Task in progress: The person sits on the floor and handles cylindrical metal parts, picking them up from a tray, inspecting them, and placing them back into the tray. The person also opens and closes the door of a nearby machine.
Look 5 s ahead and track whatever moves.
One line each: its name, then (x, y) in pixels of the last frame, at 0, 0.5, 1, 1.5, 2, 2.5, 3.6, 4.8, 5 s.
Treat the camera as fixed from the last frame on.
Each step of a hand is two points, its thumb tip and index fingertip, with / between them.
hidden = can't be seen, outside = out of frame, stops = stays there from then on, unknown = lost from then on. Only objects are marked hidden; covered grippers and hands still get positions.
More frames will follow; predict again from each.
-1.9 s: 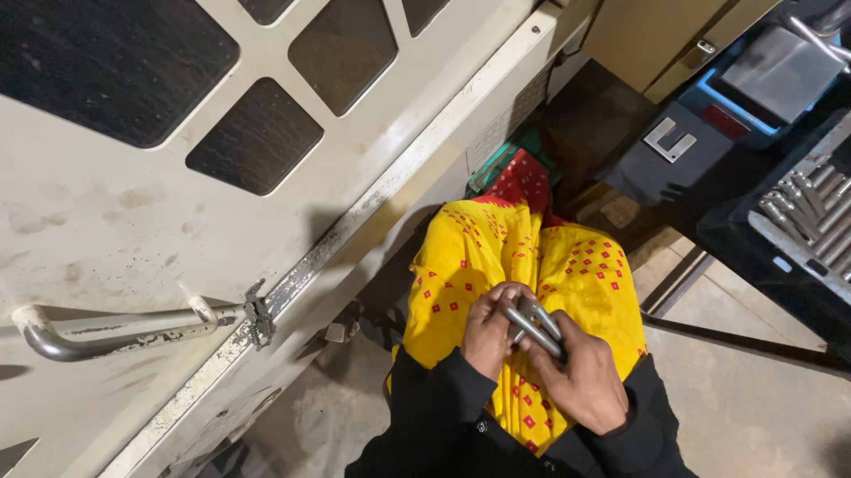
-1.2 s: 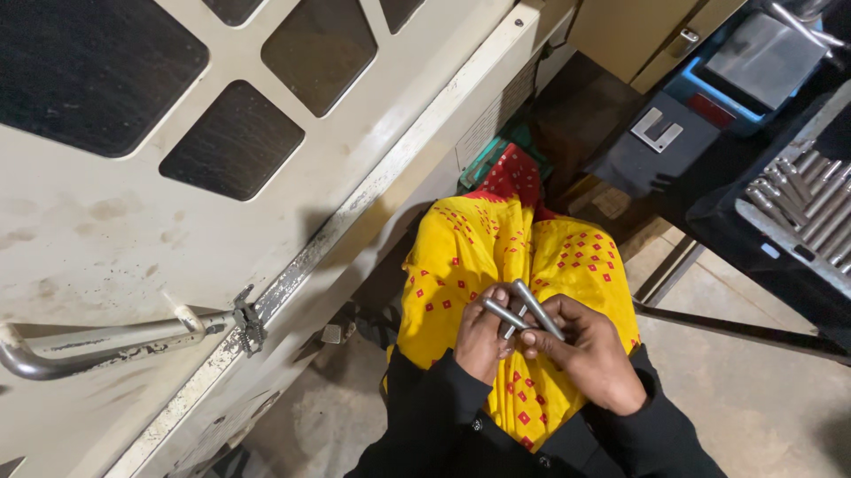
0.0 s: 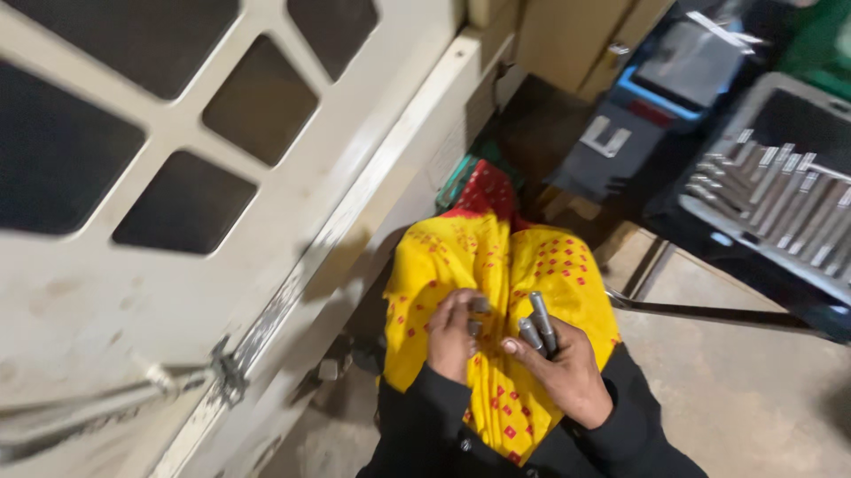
pair of steel rods: (539, 329) (598, 321) (711, 281) (679, 278) (549, 315) (571, 348) outside outside outside
metal gauge plate with keyhole slot: (475, 316) (591, 191) (626, 174) stops
left hand: (463, 297)/(480, 300) (576, 203)/(577, 178) (483, 259)/(493, 252) (495, 286)/(508, 282) (557, 325)/(568, 299) (566, 354)/(582, 323) (366, 202)/(372, 191) stops
right hand: (508, 341)/(523, 341) (598, 310)/(584, 303) (711, 274)/(697, 264) (676, 271)/(664, 263) (544, 342)/(534, 313) (555, 349)/(547, 333) outside outside outside

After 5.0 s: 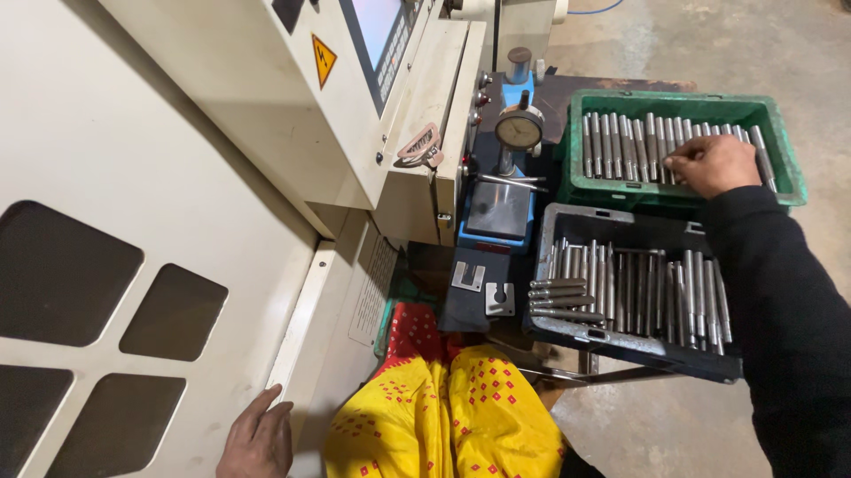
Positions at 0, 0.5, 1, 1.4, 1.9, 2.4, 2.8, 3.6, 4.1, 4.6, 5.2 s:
pair of steel rods: (673, 146) (650, 144) hidden hidden hidden hidden hidden hidden hidden hidden hidden
bundle of steel rods: hidden hidden hidden hidden hidden hidden hidden (685, 273) (687, 270) (679, 274) (656, 276)
right hand: (666, 159)/(675, 154) (656, 124)/(657, 107) (636, 131)/(648, 109) (620, 144)/(630, 113) (588, 217)/(614, 164) (618, 284)/(633, 251) (671, 289)/(709, 255) (665, 288)/(691, 247) (669, 280)/(705, 245) (660, 288)/(693, 249) (647, 298)/(674, 268)

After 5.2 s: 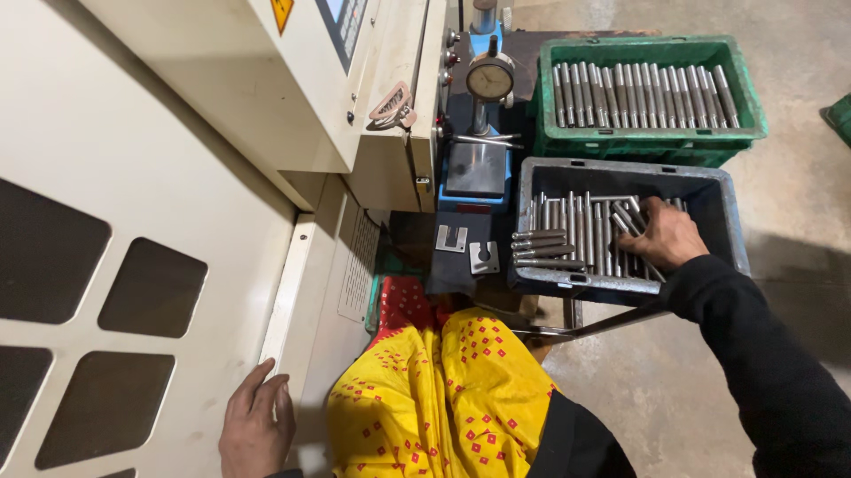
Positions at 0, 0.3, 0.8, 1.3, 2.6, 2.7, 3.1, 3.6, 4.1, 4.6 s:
bundle of steel rods: (630, 219) (632, 224) (705, 237) (466, 431) (427, 471) outside outside outside outside outside
left hand: (282, 386)/(283, 378) (277, 389)/(279, 381) (281, 385)/(283, 373) (482, 471)/(471, 415) outside/(414, 460) outside/(413, 471) outside outside outside outside/(430, 477)
right hand: (623, 241)/(646, 210) (616, 234)/(637, 215) (755, 184)/(731, 203) (473, 340)/(458, 362) (428, 414)/(412, 435) (421, 423)/(408, 441) (416, 437)/(401, 448) (417, 443)/(399, 451) (424, 436)/(411, 440) (621, 241)/(624, 231)

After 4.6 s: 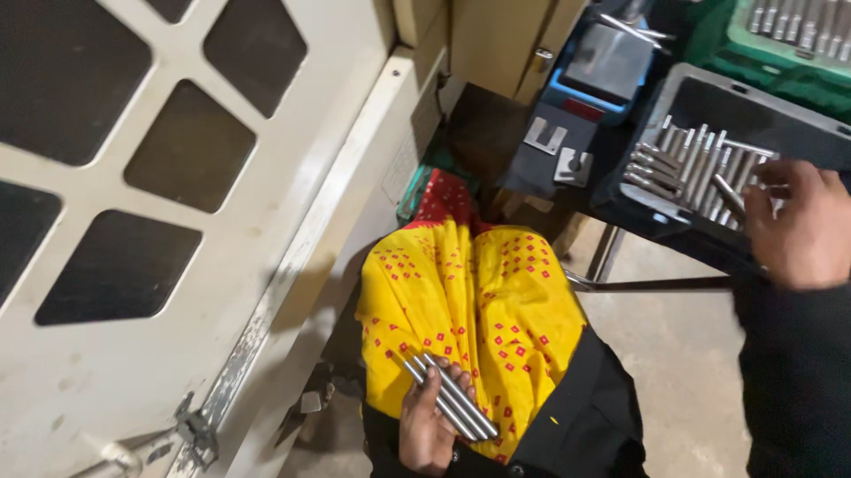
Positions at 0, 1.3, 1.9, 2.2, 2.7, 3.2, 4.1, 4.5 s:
bundle of steel rods: (449, 397) (466, 344) (436, 354) (413, 380) (419, 382) (416, 384) (401, 386) (409, 386)
small handful of steel rods: hidden hidden hidden hidden (779, 188) (780, 195) (838, 207) (818, 228)
left hand: (429, 371)/(443, 360) (478, 348)/(467, 330) (436, 350)/(435, 332) (390, 359)/(397, 347) (396, 358)/(402, 354) (393, 357)/(401, 355) (376, 362)/(386, 358) (387, 356)/(394, 356)
right hand: (745, 199)/(754, 190) (472, 315)/(451, 325) (476, 338)/(452, 343) (738, 226)/(722, 221) (767, 184)/(794, 178) (759, 193)/(801, 183) outside outside

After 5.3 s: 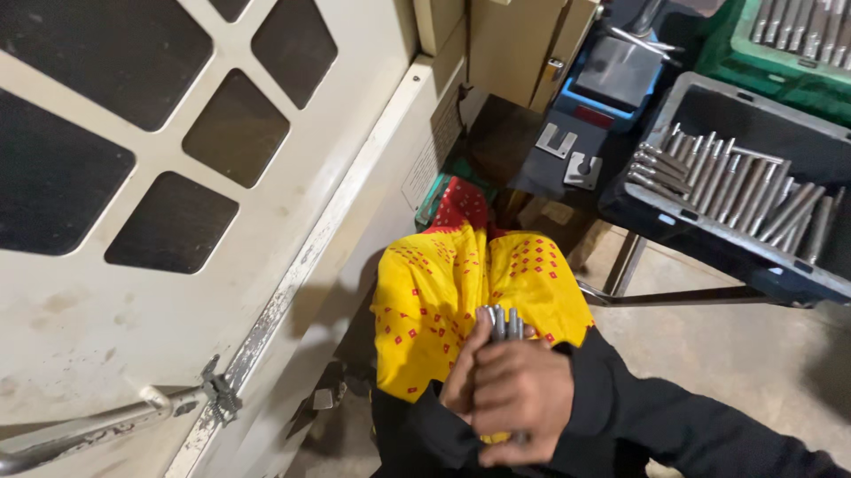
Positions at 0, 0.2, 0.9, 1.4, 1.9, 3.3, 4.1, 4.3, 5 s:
bundle of steel rods: (503, 335) (476, 338) (488, 353) (502, 369) (476, 354) (694, 123) (672, 152) (661, 164) (664, 168)
left hand: (483, 318)/(523, 328) (487, 328)/(495, 335) (525, 348)/(496, 336) (547, 364)/(513, 347) (509, 339)/(485, 330) (437, 359)/(449, 359) (470, 353)/(482, 354) stops
right hand: (494, 453)/(505, 422) (501, 473)/(496, 435) (513, 323)/(494, 327) (568, 344)/(523, 339) (486, 321)/(474, 313) (682, 156)/(702, 125) (690, 170)/(678, 135) (686, 175)/(672, 140) (691, 191)/(685, 146)

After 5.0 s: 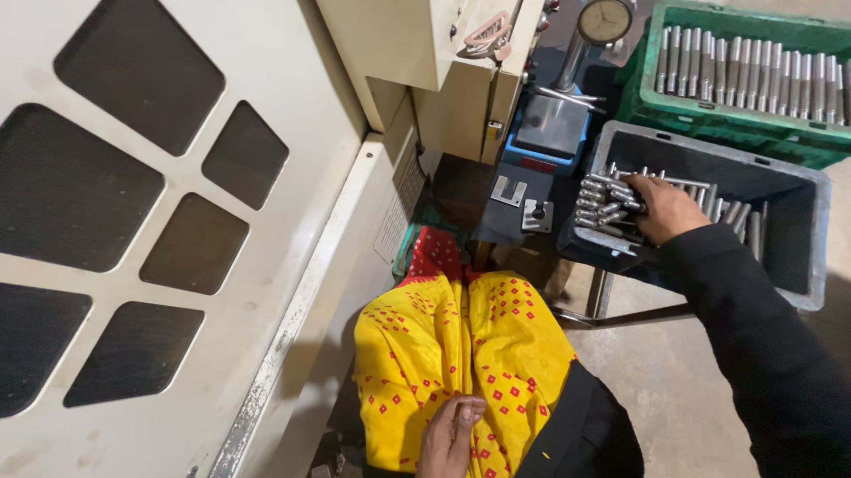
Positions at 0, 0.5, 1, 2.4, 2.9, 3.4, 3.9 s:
right hand: (641, 215)/(626, 177) (639, 224)/(631, 175) (643, 228)/(648, 183) (631, 188)/(614, 167) (638, 180)/(622, 158) (611, 188)/(596, 165) (610, 188)/(619, 150)

